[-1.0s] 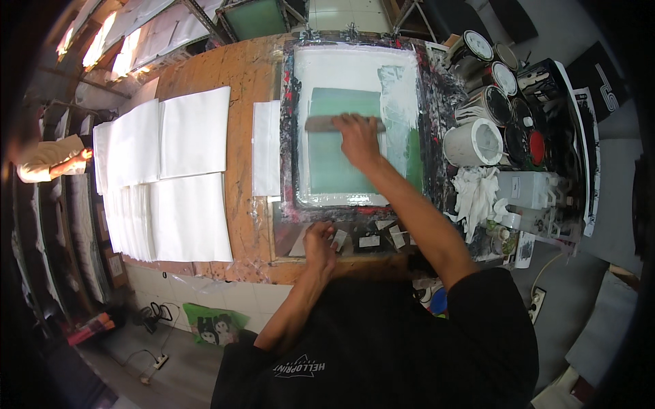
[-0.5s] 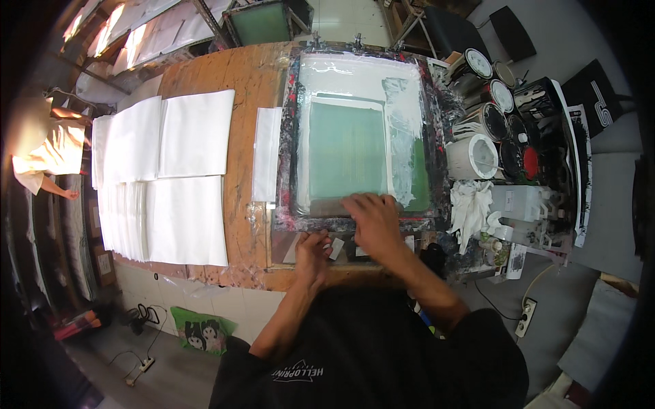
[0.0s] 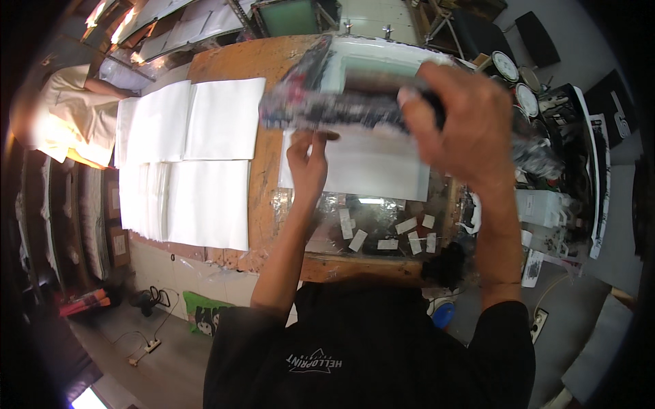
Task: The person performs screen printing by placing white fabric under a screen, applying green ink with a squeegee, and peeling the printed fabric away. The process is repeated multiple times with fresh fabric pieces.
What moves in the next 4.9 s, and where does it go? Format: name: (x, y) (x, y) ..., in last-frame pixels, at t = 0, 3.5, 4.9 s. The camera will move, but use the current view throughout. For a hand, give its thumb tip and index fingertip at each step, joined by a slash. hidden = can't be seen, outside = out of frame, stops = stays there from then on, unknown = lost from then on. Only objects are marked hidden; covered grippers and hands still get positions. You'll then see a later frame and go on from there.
wooden squeegee: (394, 84) hidden (377, 107)
hinged printing screen with green mesh: (389, 87) (387, 18) (383, 134)
right hand: (407, 99)/(424, 91) outside (383, 117)/(368, 104)

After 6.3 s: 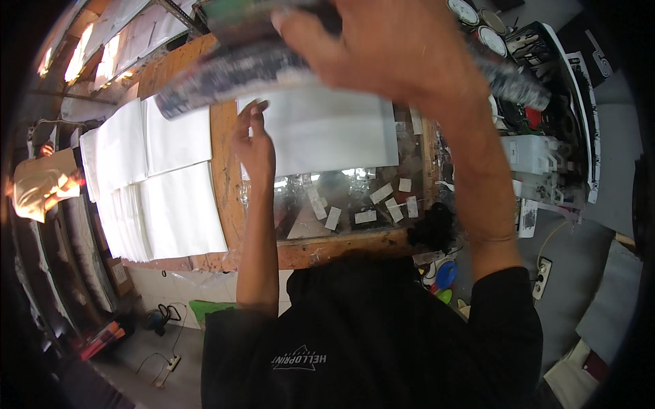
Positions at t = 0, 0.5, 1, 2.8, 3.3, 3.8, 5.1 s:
wooden squeegee: (292, 26) hidden hidden hidden hidden hidden (332, 123)
hinged printing screen with green mesh: (322, 56) (332, 23) outside hidden hidden outside (345, 98)
white fabric sheet: (319, 128) (267, 109) (123, 207) hidden hidden hidden hidden
white fabric sheet: hidden (365, 117) (309, 124) (317, 124) (320, 127) (317, 124) (252, 133)
left hand: (264, 116)/(265, 111) (209, 131)/(205, 126) (366, 145)/(350, 138) (324, 89)/(313, 71) (300, 79)/(299, 75) (362, 159)/(354, 136) (320, 204)/(321, 205)

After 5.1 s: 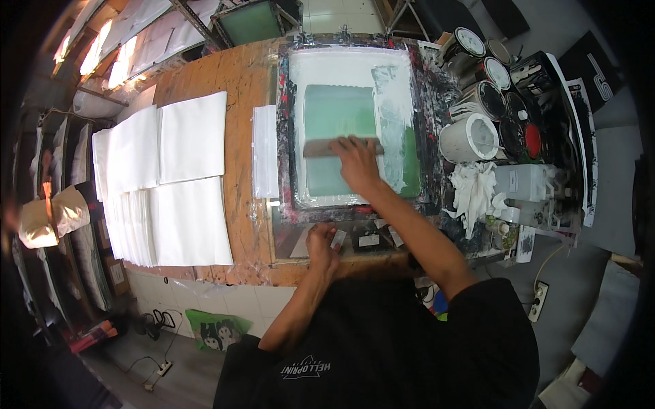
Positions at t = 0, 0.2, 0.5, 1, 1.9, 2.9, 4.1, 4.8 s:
wooden squeegee: (343, 147) (345, 99) (355, 177) hidden hidden hidden hidden hidden
hinged printing screen with green mesh: (354, 125) (354, 125) (354, 125) (369, 66) (342, 30) (358, 13) hidden hidden
white fabric sheet: (265, 151) (265, 151) (265, 151) (265, 151) (265, 151) (179, 144) (147, 158) hidden
white fabric sheet: hidden hidden hidden hidden hidden (315, 155) (336, 145) (332, 147)
left hand: (326, 225)/(327, 225) (327, 223)/(327, 224) (326, 226)/(324, 225) (402, 216)/(404, 210) (377, 174)/(379, 181) (159, 144)/(143, 140) (369, 185)/(364, 165) (370, 190)/(363, 167)
right hand: (350, 157)/(334, 143) (351, 110)/(337, 99) (364, 187)/(347, 172) (346, 68)/(374, 73) outside outside unknown

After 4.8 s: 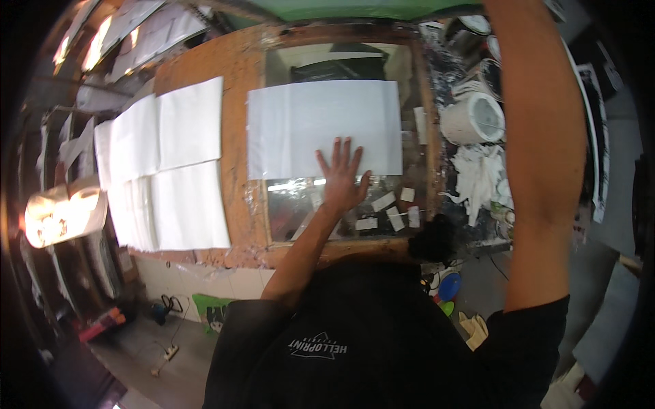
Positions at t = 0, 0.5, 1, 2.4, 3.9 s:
wooden squeegee: hidden hidden (333, 128) (342, 187) hidden
hinged printing screen with green mesh: hidden (341, 3) (347, 88) (349, 108) hidden
white fabric sheet: (324, 129) (323, 129) (291, 174) (291, 174) (176, 149)
left hand: (367, 172)/(359, 148) (369, 172)/(358, 148) (335, 197)/(321, 166) (321, 205)/(325, 203) (188, 139)/(174, 137)

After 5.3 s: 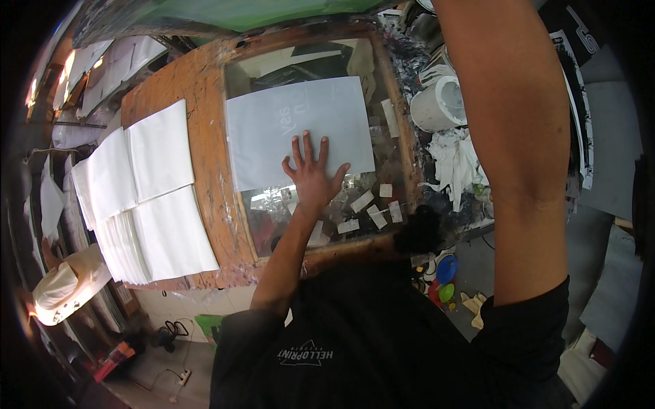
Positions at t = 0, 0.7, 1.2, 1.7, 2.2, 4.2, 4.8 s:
wooden squeegee: hidden hidden hidden (321, 176) (304, 117) hidden hidden
hinged printing screen with green mesh: hidden hidden (285, 28) (315, 110) (315, 110) hidden outside
white fabric sheet: (300, 132) (302, 135) (237, 152) (237, 152) (237, 152) (206, 146) (140, 189)
left hand: (345, 165)/(326, 140) (347, 167)/(325, 140) (329, 175)/(298, 146) (300, 208)/(305, 203) (305, 216)/(304, 215) (155, 168)/(145, 174) (257, 241)/(249, 234)

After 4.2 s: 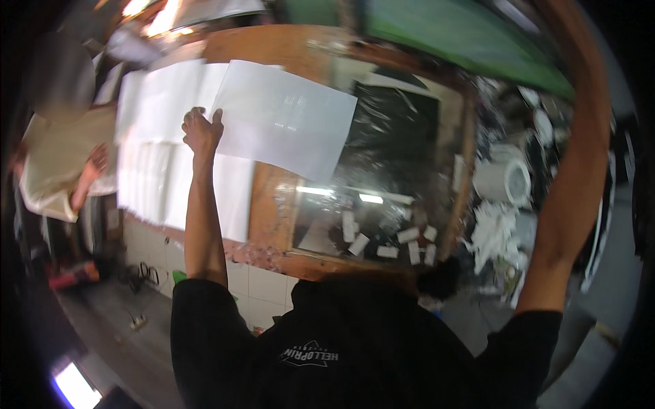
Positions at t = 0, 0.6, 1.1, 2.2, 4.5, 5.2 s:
hinged printing screen with green mesh: hidden (459, 36) (463, 39) (465, 40) (452, 67) (473, 67)
white fabric sheet: (283, 118) (204, 126) (204, 126) hidden hidden hidden
stack of white fabric sheets: (223, 199) (223, 199) (223, 199) (288, 139) (363, 146) (368, 147)
left hand: (221, 113)/(207, 113) (293, 229)/(289, 219) (173, 193)/(156, 179) (224, 167)/(224, 121) (296, 142)/(287, 127) (317, 148)/(291, 123)

